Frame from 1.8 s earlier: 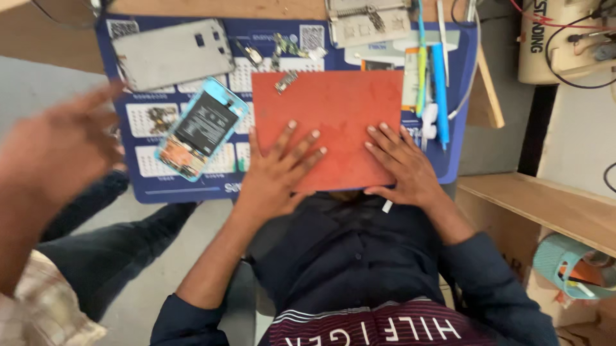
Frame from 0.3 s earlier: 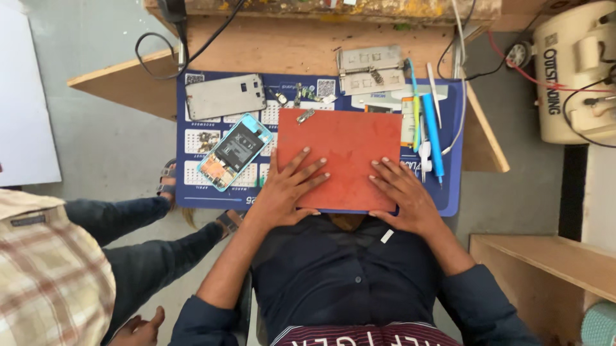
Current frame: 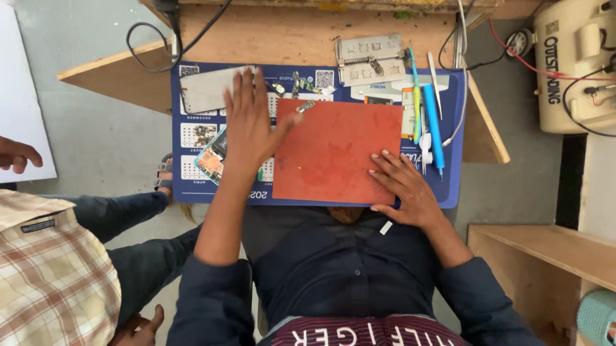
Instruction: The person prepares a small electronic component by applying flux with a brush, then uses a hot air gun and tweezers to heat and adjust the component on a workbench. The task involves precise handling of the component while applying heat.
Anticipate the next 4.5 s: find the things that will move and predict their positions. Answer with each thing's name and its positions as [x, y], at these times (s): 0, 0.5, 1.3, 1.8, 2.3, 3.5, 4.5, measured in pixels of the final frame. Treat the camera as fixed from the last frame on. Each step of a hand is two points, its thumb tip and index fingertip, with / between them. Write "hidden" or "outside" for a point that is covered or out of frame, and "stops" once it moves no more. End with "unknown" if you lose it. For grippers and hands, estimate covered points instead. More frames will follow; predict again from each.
metal circuit board holder: [371, 61] [371, 61] [371, 61] [364, 41] hidden [370, 50] [370, 50]
opened light blue phone: [213, 160] [213, 160] [213, 160] [213, 160] [213, 160] [240, 143] [233, 153]
small silvery circuit board: [305, 106] [305, 106] [305, 106] [305, 106] [305, 106] [305, 106] [299, 130]
small dark circuit board: [375, 66] [375, 66] [375, 66] [372, 52] hidden [376, 48] [376, 48]
left hand: [315, 117]/[266, 64] [487, 241]/[490, 193] [328, 197]/[316, 152] [325, 207]/[319, 164] [326, 205]/[321, 162] [256, 161]/[230, 140] [298, 139]/[295, 132]
right hand: [371, 209]/[371, 169] [373, 208]/[368, 170] [380, 107]/[382, 93] [364, 23]/[360, 20] unknown

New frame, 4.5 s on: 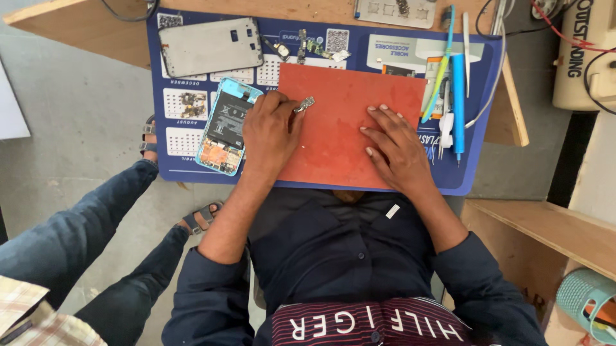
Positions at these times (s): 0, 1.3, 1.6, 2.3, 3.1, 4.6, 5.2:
metal circuit board holder: [395, 11] hidden [384, 23] [370, 111] stops
small dark circuit board: [402, 7] hidden [396, 28] [368, 126] [362, 124] stops
long metal tweezers: [467, 52] [467, 52] [467, 52] [467, 52] [467, 52] [478, 50] [414, 132]
left hand: [302, 112]/[299, 105] [294, 107]/[289, 97] [294, 107]/[289, 98] [339, 141]/[337, 119] [346, 149]/[346, 123] [351, 152]/[358, 121] [363, 158]/[364, 147]

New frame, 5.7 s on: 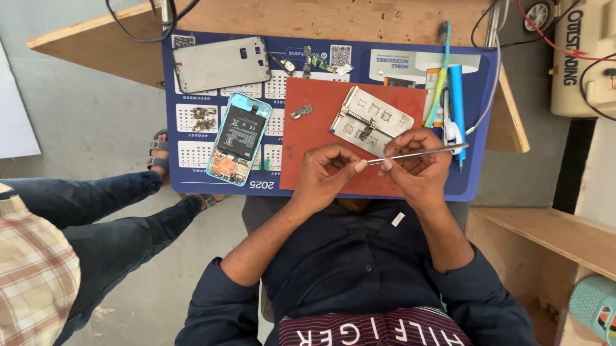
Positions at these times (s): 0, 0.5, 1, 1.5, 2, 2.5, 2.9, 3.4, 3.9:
long metal tweezers: [416, 154] [436, 155] [457, 146] [430, 163] [398, 176] [386, 174] [404, 158] [400, 166] [377, 173]
blue flux jar: hidden hidden outside [333, 149] [336, 156] stops
right hand: [385, 157]/[401, 143] [407, 159]/[418, 144] [428, 146]/[438, 137] [394, 159]/[406, 151] [366, 168]/[374, 157] [353, 166]/[360, 155] [379, 162]/[386, 149] [373, 162]/[382, 151] [352, 158]/[356, 149]

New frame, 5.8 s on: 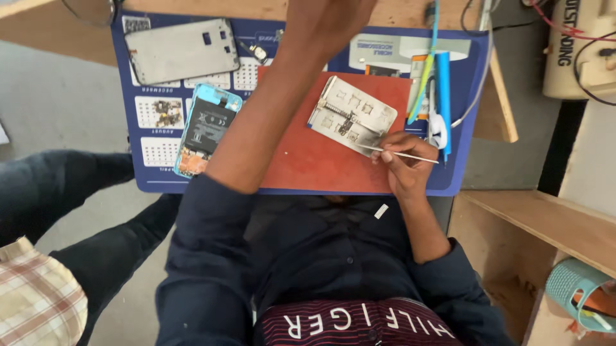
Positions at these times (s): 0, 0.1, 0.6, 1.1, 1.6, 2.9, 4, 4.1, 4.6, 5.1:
long metal tweezers: [399, 154] [401, 156] [399, 161] [389, 157] stops
right hand: [384, 152]/[389, 150] [383, 150]/[390, 149] [379, 151]/[389, 151] [374, 149]/[379, 145] stops

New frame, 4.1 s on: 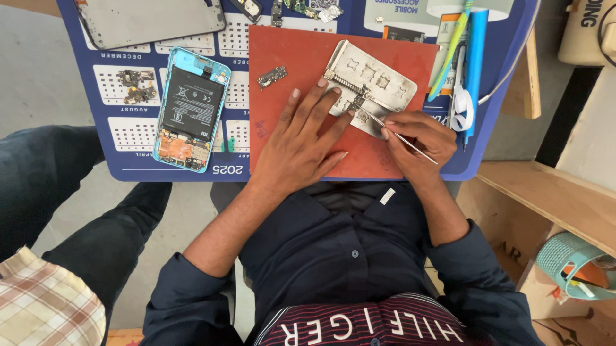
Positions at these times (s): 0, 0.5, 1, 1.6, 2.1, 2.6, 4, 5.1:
long metal tweezers: [400, 137] [400, 136] [400, 138] [410, 132] [455, 148] [476, 140] [548, 209] hidden
black hot air gun: hidden hidden hidden hidden hidden hidden outside [380, 68]
left hand: [346, 154]/[347, 113] [347, 154]/[347, 113] [346, 155]/[348, 113] [345, 154]/[348, 113] [341, 153]/[339, 107] [339, 151]/[336, 104] outside [395, 130]/[391, 32]
right hand: [384, 126]/[390, 122] [385, 127]/[391, 122] [384, 126]/[388, 121] [398, 125]/[404, 120] [432, 135]/[435, 136] [451, 121]/[429, 121] [504, 166]/[495, 156] [364, 127]/[404, 68]

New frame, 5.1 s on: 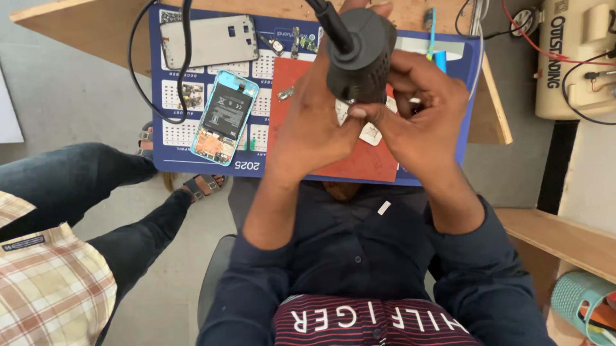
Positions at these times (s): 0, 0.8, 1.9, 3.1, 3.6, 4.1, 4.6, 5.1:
long metal tweezers: hidden [475, 146] [385, 142] [402, 161] [401, 162] [401, 162] [395, 150] [387, 150]
black hot air gun: [360, 56] [297, 176] [304, 176] [304, 169] [303, 170] [302, 168] stops
left hand: [374, 101]/[362, 23] [319, 170]/[307, 158] [331, 173]/[320, 161] [329, 173]/[316, 160] [327, 173]/[312, 163] [323, 175]/[312, 161] [323, 171]/[312, 159] [327, 171]/[316, 159]
right hand: [353, 103]/[377, 60] [474, 132]/[432, 144] [367, 139]/[374, 131] [387, 153]/[390, 146] [386, 154]/[388, 147] [385, 154]/[388, 147] [382, 144]/[388, 137] [375, 144]/[381, 137]

